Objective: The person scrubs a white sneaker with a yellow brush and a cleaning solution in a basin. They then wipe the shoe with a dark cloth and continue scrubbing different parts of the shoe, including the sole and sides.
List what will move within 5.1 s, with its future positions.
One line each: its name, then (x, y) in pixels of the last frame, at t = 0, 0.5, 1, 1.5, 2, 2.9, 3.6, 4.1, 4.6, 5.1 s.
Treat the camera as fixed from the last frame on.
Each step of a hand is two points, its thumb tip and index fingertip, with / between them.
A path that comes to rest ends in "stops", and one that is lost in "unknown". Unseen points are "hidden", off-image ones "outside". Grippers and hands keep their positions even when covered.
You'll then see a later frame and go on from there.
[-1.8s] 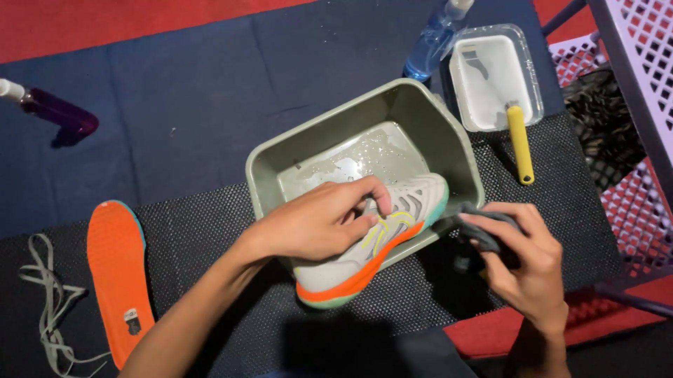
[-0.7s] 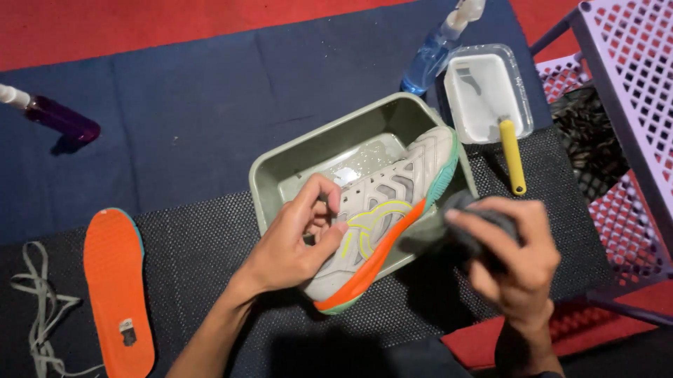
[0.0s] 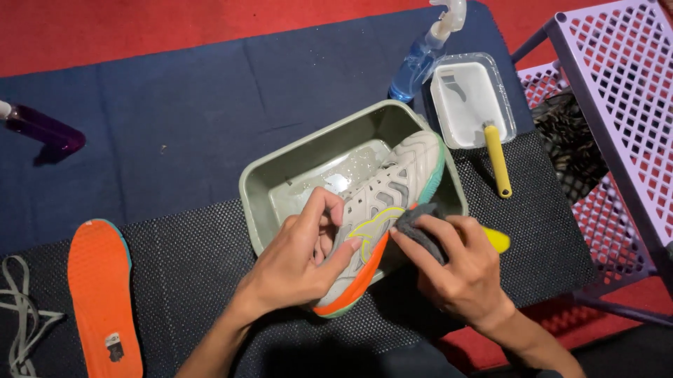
white sneaker with orange and teal sole: (381, 218) (382, 215) (384, 202) (388, 197) (382, 204) (376, 207) (391, 214) (394, 215) (388, 211) (385, 206)
dark gray cloth with yellow patch: (429, 231) (422, 216) (385, 287) (383, 298) (433, 290) (378, 284) (376, 277) (504, 212) (500, 264) (485, 290)
left hand: (354, 247)/(338, 226) (368, 267)/(346, 223) (378, 286)/(352, 219) (377, 320)/(375, 199) (377, 333)/(376, 183) (362, 245)/(364, 198) (356, 246)/(365, 207) (336, 264)/(355, 224) (337, 241)/(362, 213) (340, 243)/(334, 158)
right hand: (417, 249)/(396, 228) (419, 242)/(416, 202) (413, 288)/(373, 276) (403, 300)/(378, 297) (444, 286)/(426, 280) (368, 341)/(356, 313) (386, 305)/(365, 285) (536, 203)/(538, 171) (496, 261)/(469, 214) (452, 304)/(457, 243)

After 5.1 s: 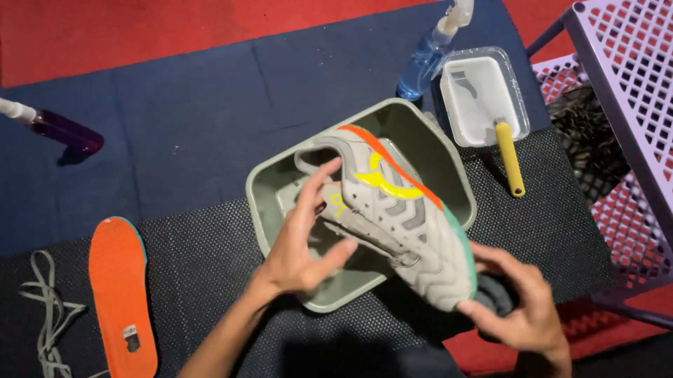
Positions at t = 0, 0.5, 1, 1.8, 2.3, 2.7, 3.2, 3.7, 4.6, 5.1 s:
white sneaker with orange and teal sole: (391, 210) (355, 245) (362, 248) (371, 269) (361, 289) (345, 302) (316, 309) (295, 319) (328, 306) (379, 236)
dark gray cloth with yellow patch: (494, 296) (473, 318) (426, 313) (432, 280) (447, 302) (476, 256) (491, 287) (488, 299) stops
gray-green plastic basin: (361, 202) (361, 202) (361, 202) (361, 202) (361, 202) (361, 202) (361, 202) (358, 196) (342, 208) (342, 208)
left hand: (346, 248)/(339, 163) (330, 212)/(339, 172) (365, 203)/(359, 181) (385, 231)/(380, 213) (406, 243)/(389, 248) (396, 258)/(376, 263) (341, 272)/(309, 262) (322, 286)/(328, 238) (326, 291)/(339, 219) (335, 299)/(386, 211)
right hand: (462, 309)/(466, 246) (507, 297)/(511, 289) (458, 358)/(427, 339) (436, 282)/(413, 262) (430, 298)/(412, 287) (478, 269)/(452, 225) (479, 289)/(476, 256) (365, 260)/(366, 259) (369, 315)/(384, 208) (372, 262)/(460, 232)

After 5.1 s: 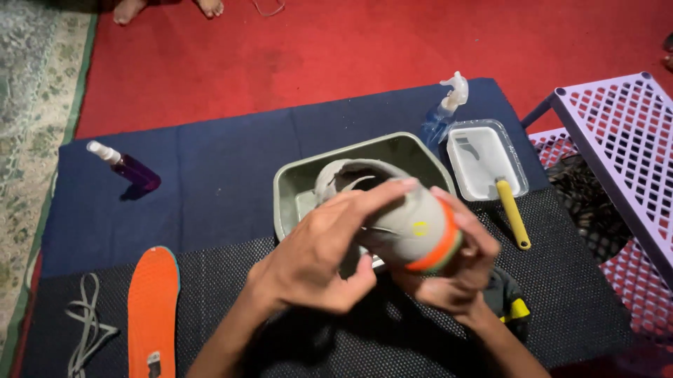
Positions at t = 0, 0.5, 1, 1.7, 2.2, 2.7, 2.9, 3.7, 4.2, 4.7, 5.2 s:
white sneaker with orange and teal sole: (394, 220) (373, 220) (349, 236) (345, 237) (339, 237) (331, 239) (342, 233) (369, 251) (378, 252) (377, 250) (379, 246)
yellow-handled brush: (512, 213) (512, 213) (512, 213) (522, 190) (512, 188) (515, 180) (523, 182) (514, 186) (514, 182) (507, 195) (418, 262)
left hand: (359, 263)/(399, 182) (376, 242)/(363, 189) (352, 280)/(346, 242) (326, 286)/(315, 255) (324, 273)/(306, 245) (330, 276)/(310, 248) (319, 281)/(298, 243) (330, 307)/(323, 260) (333, 320)/(328, 274) (343, 316)/(333, 269) (359, 317)/(346, 274)
right hand: (388, 260)/(458, 221) (374, 258)/(413, 224) (496, 214)/(512, 196) (526, 208)/(531, 177) (508, 196)/(529, 166) (529, 200)/(521, 171) (532, 189)/(532, 174) (515, 196)/(516, 182) (509, 198)/(520, 175) (500, 216)/(504, 199) (431, 318)/(408, 279)

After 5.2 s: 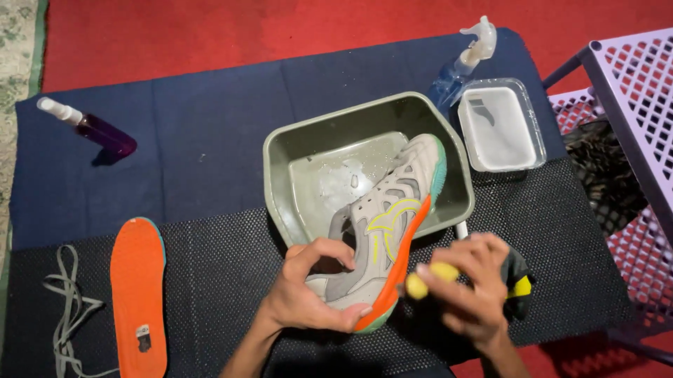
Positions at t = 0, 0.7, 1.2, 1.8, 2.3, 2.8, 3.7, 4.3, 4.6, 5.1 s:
yellow-handled brush: (435, 276) (433, 277) (431, 277) (430, 293) (428, 297) (424, 305) (432, 280) (431, 282) (441, 244) (448, 246)
right hand: (438, 315)/(413, 271) (440, 320)/(410, 278) (440, 320)/(409, 279) (406, 312)/(415, 286) (406, 312)/(413, 287) (414, 316)/(391, 321) (416, 305)/(406, 292) (407, 296)/(419, 273) (429, 273)/(420, 243) (427, 259)/(415, 249)

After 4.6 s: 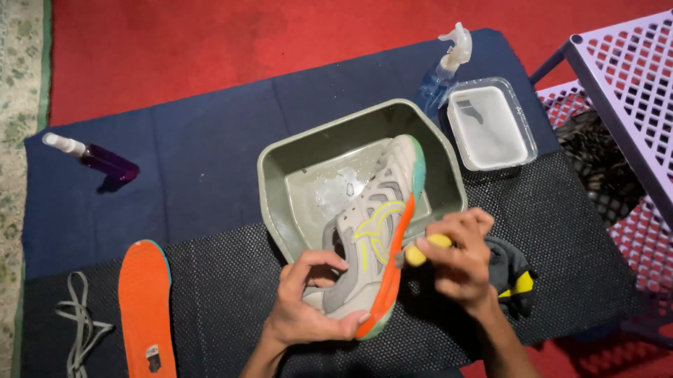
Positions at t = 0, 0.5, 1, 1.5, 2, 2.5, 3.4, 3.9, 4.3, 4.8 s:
white sneaker with orange and teal sole: (372, 239) (373, 241) (373, 245) (372, 242) (370, 243) (373, 262) (368, 255) stops
yellow-handled brush: (433, 245) (441, 246) (448, 221) (456, 215) (453, 218) (455, 208) (451, 231) (458, 206) (443, 241) (425, 251)
gray-green plastic basin: (362, 183) (362, 183) (362, 183) (362, 183) (362, 183) (362, 198) (365, 197) (363, 194) stops
left hand: (359, 314)/(342, 263) (362, 320)/(343, 264) (361, 316)/(343, 261) (363, 318)/(342, 267) (360, 322)/(345, 245) (364, 319)/(365, 280) (353, 308)/(348, 248) (357, 310)/(349, 252) (355, 302)/(327, 277) (354, 298)/(327, 279)
right hand: (424, 274)/(413, 245) (421, 260)/(409, 251) (433, 227)/(416, 227) (443, 241)/(428, 219) (439, 225)/(424, 221) (443, 231)/(428, 209) (437, 256)/(422, 233) (454, 231)/(432, 201) (432, 271)/(416, 244) (430, 269)/(409, 249)

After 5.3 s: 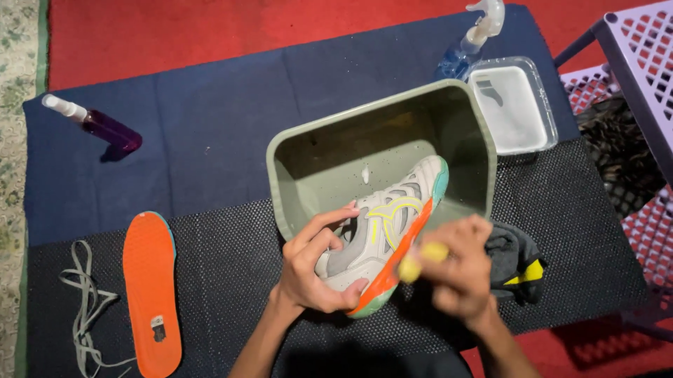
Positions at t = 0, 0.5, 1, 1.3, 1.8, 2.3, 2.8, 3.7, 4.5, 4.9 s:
yellow-handled brush: (433, 253) (426, 264) (430, 261) (426, 281) (424, 276) (422, 281) (432, 276) (462, 221) (483, 192) (471, 206)
right hand: (425, 280)/(406, 261) (409, 280)/(394, 270) (411, 286)/(399, 271) (412, 295)/(389, 295) (413, 319)/(391, 288) (404, 296)/(387, 294) (413, 301)/(397, 286) (442, 225)/(422, 219) (465, 220)/(450, 186) (449, 239)/(439, 205)

